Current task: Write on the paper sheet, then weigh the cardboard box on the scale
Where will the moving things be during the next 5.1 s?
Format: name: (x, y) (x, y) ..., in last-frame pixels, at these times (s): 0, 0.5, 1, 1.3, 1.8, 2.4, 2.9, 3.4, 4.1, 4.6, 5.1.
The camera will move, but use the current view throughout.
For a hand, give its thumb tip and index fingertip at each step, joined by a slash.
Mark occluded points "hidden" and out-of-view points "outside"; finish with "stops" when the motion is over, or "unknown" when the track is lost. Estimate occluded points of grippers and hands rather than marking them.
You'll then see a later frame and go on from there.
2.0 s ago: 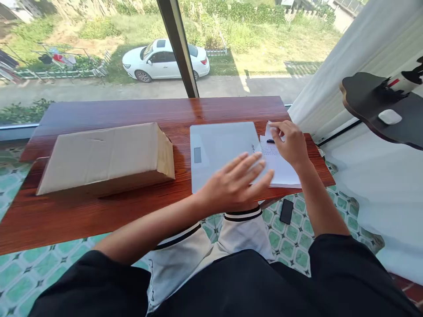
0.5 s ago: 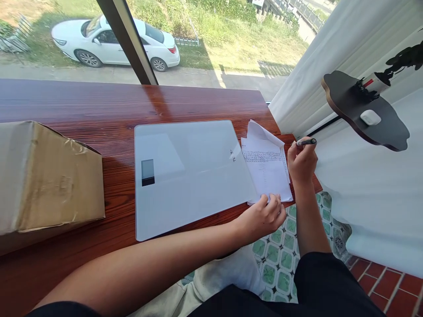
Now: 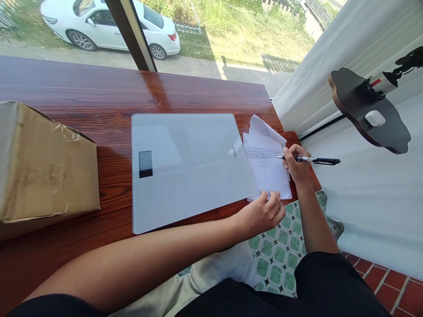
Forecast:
black pen: (309, 159) (302, 156) (301, 156) (300, 156) (303, 156) (301, 156) (300, 155) (286, 150) (269, 145) stops

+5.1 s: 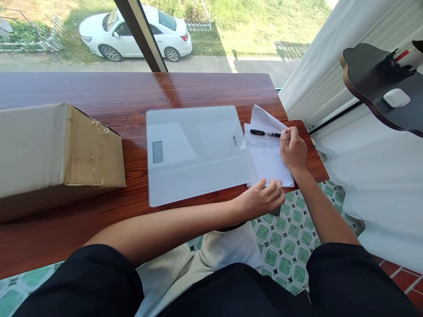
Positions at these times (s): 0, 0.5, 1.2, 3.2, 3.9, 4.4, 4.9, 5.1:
brown cardboard box: (58, 158) (58, 158) (58, 158) (58, 158) (18, 163) outside outside (44, 113)
left hand: (274, 198)/(281, 191) (273, 211)/(273, 207) (154, 214)/(167, 207) outside unknown
right hand: (283, 134)/(285, 135) (283, 134)/(284, 136) (285, 135)/(284, 140) (83, 201)/(81, 159) (76, 185)/(84, 153) (69, 184)/(71, 148) (97, 164)/(101, 127) (130, 152)/(135, 119)

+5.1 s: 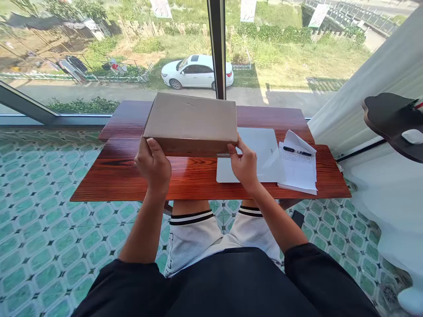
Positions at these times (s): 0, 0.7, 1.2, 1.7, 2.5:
brown cardboard box: (192, 124) (248, 123) (263, 133) (260, 138) (261, 140)
left hand: (151, 138)/(161, 145) (212, 135)/(213, 139) (231, 145)/(230, 151) (233, 150)/(231, 157) (232, 154)/(230, 146)
right hand: (230, 144)/(230, 131) (286, 142)/(277, 139) (297, 147)/(287, 149) (292, 151)/(284, 154) (292, 153)/(286, 147)

